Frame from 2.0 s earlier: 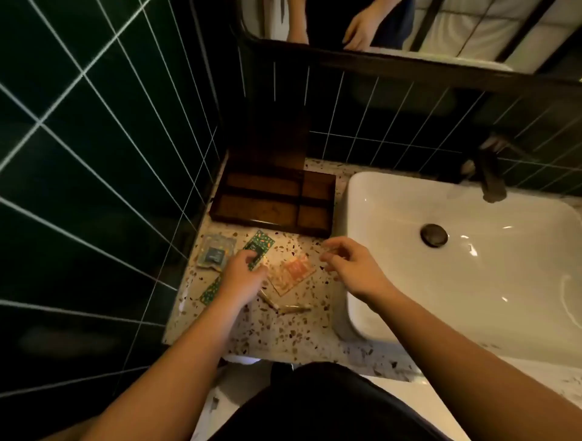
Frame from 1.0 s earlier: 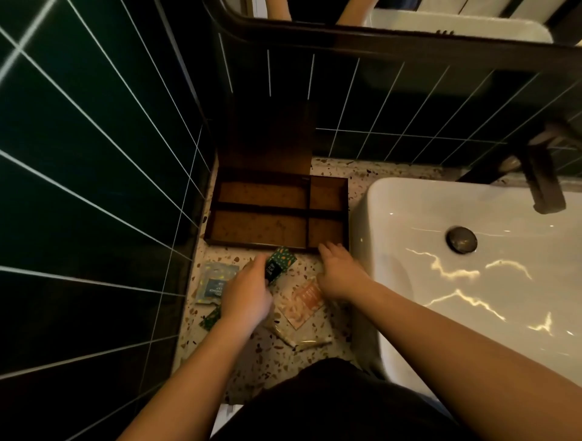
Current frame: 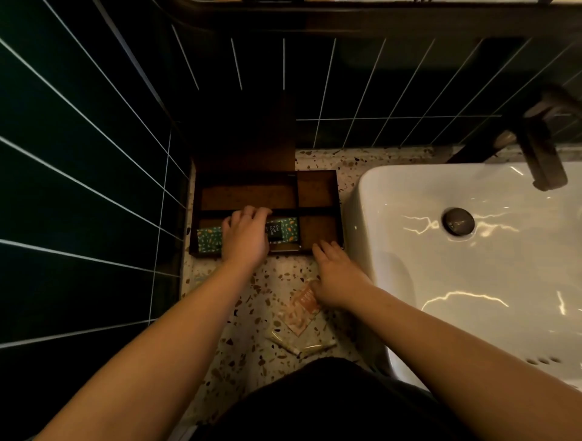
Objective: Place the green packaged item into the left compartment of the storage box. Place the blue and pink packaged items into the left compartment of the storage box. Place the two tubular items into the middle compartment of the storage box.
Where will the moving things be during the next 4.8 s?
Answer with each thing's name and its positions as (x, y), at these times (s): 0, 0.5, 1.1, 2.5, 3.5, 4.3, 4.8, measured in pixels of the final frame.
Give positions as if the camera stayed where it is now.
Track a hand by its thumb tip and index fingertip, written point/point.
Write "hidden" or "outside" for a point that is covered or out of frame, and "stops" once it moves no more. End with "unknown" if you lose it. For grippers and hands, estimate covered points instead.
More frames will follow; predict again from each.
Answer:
small blue sachet: (197, 280) (197, 280) hidden (223, 224) (215, 229) stops
small pink sachet: (302, 309) (302, 309) (302, 309) (256, 217) (255, 237) (262, 242) (262, 242)
left hand: (264, 234)/(269, 210) (274, 246)/(265, 234) (235, 268)/(224, 253) (216, 219)/(215, 203) (229, 241)/(230, 226) (270, 290)/(277, 277) (282, 344)/(285, 334)
right hand: (312, 279)/(314, 239) (310, 280)/(313, 239) (300, 291)/(288, 269) (268, 219)/(262, 206) (269, 268)/(260, 235) (296, 299)/(283, 281) (314, 345)/(306, 331)

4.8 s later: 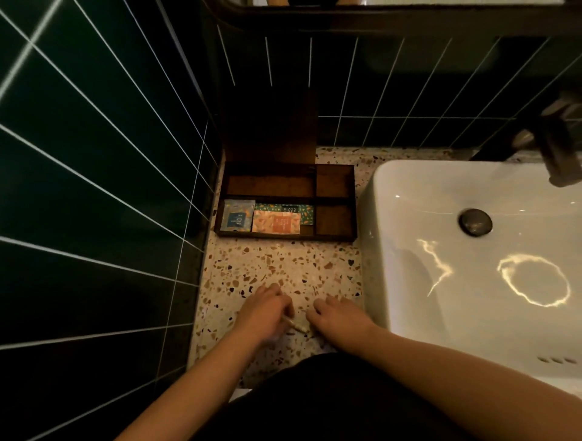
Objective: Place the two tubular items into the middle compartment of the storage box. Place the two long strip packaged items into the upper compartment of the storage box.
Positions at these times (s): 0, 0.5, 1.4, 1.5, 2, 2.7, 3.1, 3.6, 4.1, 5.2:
small cream tube: (294, 324) (289, 307) (296, 205) (298, 207) (303, 223) stops
small cream tube: (318, 331) (319, 298) (311, 201) (309, 204) (308, 222) stops
left hand: (291, 322)/(294, 313) (283, 305)/(287, 300) (289, 197)/(290, 193) (292, 197)/(296, 194) (297, 207)/(296, 204) (318, 214)/(322, 210) (424, 264)/(432, 258) outside outside outside
right hand: (321, 325)/(314, 312) (316, 310)/(318, 304) (313, 185)/(312, 186) (313, 187)/(309, 188) (311, 206)/(306, 202) (352, 220)/(348, 208) (497, 275)/(486, 268) outside outside outside

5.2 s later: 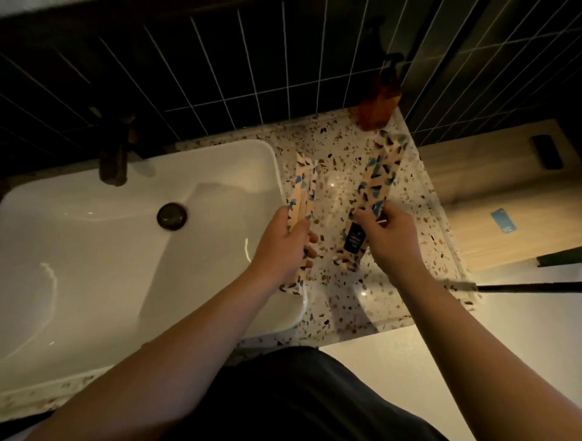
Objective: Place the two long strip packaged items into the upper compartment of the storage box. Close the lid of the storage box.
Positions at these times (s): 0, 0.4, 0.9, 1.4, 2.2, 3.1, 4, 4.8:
long patterned packet with blue label: (299, 221) (122, 241) outside outside outside outside stops
long patterned packet with black label: (371, 200) (165, 215) outside outside outside outside outside outside
left hand: (304, 217)/(306, 212) (113, 248)/(127, 239) outside outside outside outside outside outside
right hand: (359, 209)/(360, 214) (154, 232)/(161, 239) outside outside outside outside outside outside

